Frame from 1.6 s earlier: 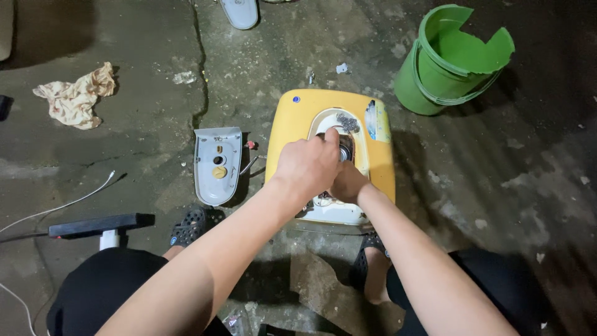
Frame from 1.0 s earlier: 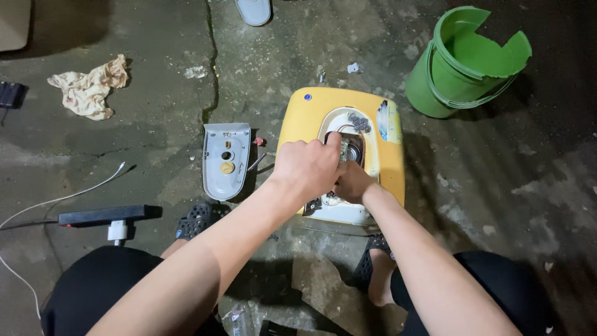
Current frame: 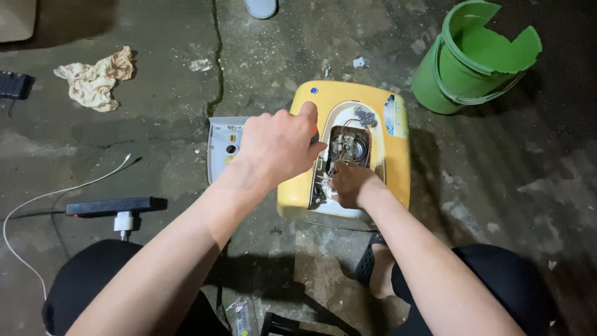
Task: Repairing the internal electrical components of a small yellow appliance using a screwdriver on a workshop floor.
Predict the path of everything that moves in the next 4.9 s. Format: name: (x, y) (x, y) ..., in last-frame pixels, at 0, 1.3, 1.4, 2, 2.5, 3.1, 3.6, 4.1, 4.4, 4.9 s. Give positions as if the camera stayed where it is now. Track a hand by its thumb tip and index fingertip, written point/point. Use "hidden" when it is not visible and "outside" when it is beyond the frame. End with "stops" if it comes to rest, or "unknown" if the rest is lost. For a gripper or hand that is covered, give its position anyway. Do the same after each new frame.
orange-handled screwdriver: (316, 145) (312, 152) (312, 152) (330, 143) hidden hidden hidden hidden hidden hidden
dark maroon electrical component with wires: (343, 166) (345, 168) (345, 169) (346, 172) hidden hidden hidden (354, 174) (356, 169) (348, 172)
left hand: (314, 148)/(301, 126) (310, 159)/(299, 133) (310, 159)/(299, 133) (333, 160)/(326, 134) (343, 168)/(340, 145) (342, 163)/(362, 153) (340, 156)/(352, 137) (344, 166)/(337, 142) (334, 168)/(340, 144) (332, 163)/(336, 143)
right hand: (330, 197)/(340, 183) (325, 201)/(343, 192) (324, 202)/(346, 200) (334, 184)/(336, 170) (333, 185)/(336, 174) (342, 189)/(343, 181) (342, 190)/(342, 185) (363, 185)/(352, 177) (377, 191)/(371, 183) (342, 174)/(347, 169)

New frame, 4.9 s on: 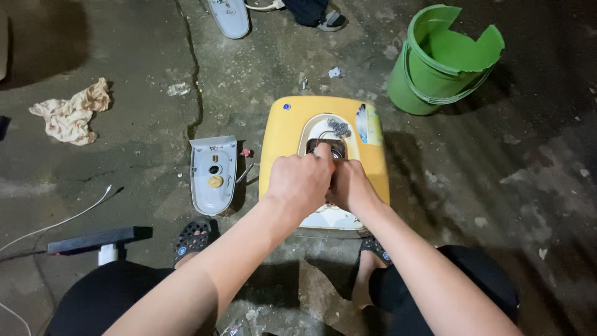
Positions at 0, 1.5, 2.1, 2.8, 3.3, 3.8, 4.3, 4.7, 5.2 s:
orange-handled screwdriver: hidden hidden hidden (315, 162) (317, 165) (318, 169) (316, 162) (315, 157) (313, 149)
left hand: (313, 179)/(316, 159) (310, 171)/(319, 160) (324, 173)/(328, 159) (325, 168)/(297, 162) (312, 170)/(320, 151) (325, 175)/(301, 169) (312, 183)/(321, 161) (317, 171)/(303, 169) (323, 149)/(298, 151)
right hand: (326, 188)/(331, 182) (320, 194)/(322, 177) (319, 194)/(319, 156) (311, 191)/(314, 158) (326, 189)/(325, 171) (330, 188)/(333, 185) (330, 193)/(330, 190) (357, 201)/(351, 195) (343, 210)/(352, 199)

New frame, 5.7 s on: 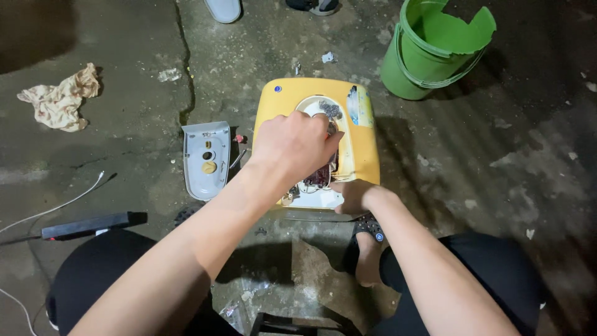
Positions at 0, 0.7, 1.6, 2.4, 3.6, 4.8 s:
orange-handled screwdriver: (328, 135) hidden (300, 141) (289, 141) (294, 144) (305, 152)
left hand: (336, 134)/(312, 131) (344, 153)/(330, 138) (308, 148)/(286, 135) (298, 149)/(277, 138) (299, 150)/(281, 137) (305, 160)/(293, 142)
right hand: (337, 211)/(335, 190) (324, 221)/(327, 180) (316, 204)/(329, 187) (333, 173)/(337, 181) (342, 200)/(334, 186) (320, 191)/(323, 176)

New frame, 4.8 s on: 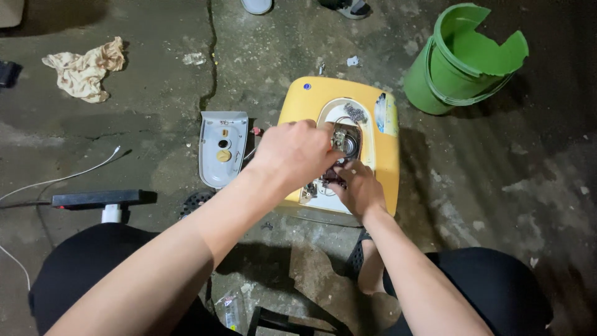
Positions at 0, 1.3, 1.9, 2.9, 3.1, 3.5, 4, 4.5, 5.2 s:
orange-handled screwdriver: (331, 146) hidden hidden hidden hidden hidden hidden hidden (344, 148)
dark maroon electrical component with wires: (334, 175) hidden hidden hidden (354, 169) (356, 175) stops
left hand: (331, 154)/(319, 134) (325, 152)/(338, 142) (340, 152)/(337, 139) (327, 156)/(330, 141) (331, 163)/(330, 144) (330, 157)/(348, 128) (328, 144)/(335, 136) (331, 147)/(327, 145) (338, 150)/(327, 142)
right hand: (333, 187)/(338, 173) (334, 182)/(337, 185) (328, 178)/(331, 177) (336, 170)/(343, 162) (341, 165)/(347, 160) (356, 159)/(355, 158) (380, 161)/(361, 155) (377, 150)/(349, 127) (343, 162)/(346, 144)

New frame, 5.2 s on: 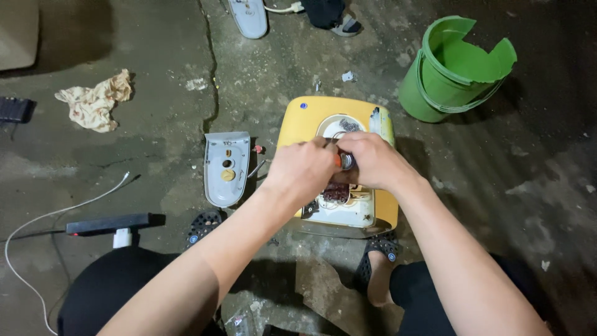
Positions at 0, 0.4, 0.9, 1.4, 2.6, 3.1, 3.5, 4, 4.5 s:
orange-handled screwdriver: (337, 161) (340, 163) hidden hidden (316, 171) (328, 177) (332, 174) (360, 183) hidden
left hand: (331, 164)/(320, 157) (329, 155)/(327, 151) (334, 170)/(341, 158) (341, 175)/(331, 160) (317, 184)/(316, 164) (325, 190)/(326, 172) (334, 189)/(331, 172) (357, 195)/(355, 173) (366, 185)/(368, 162)
right hand: (337, 175)/(339, 157) (345, 178)/(330, 147) (341, 181)/(331, 142) (334, 213)/(340, 196) (351, 237)/(338, 193) (337, 218)/(340, 198) (342, 186)/(342, 188) (355, 195)/(358, 198) (350, 198)/(351, 201)

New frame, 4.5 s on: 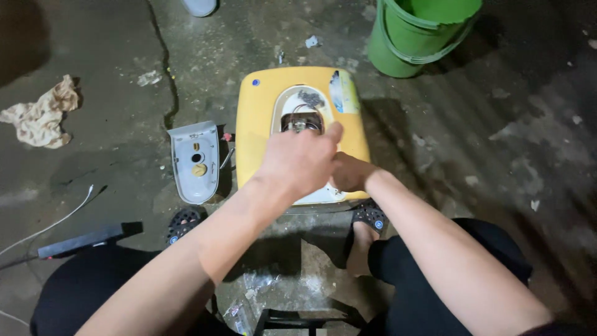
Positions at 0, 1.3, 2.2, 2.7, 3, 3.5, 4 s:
left hand: (334, 164)/(334, 139) (326, 153)/(338, 124) (330, 159)/(347, 135) (314, 152)/(331, 125) (328, 143)/(307, 129) (307, 154)/(284, 137) (307, 168)/(302, 140)
right hand: (332, 178)/(334, 180) (346, 189)/(346, 189) (337, 179)/(338, 175) (334, 166)/(335, 159) (325, 167)/(324, 161) (309, 179)/(300, 174) (315, 178)/(308, 180)

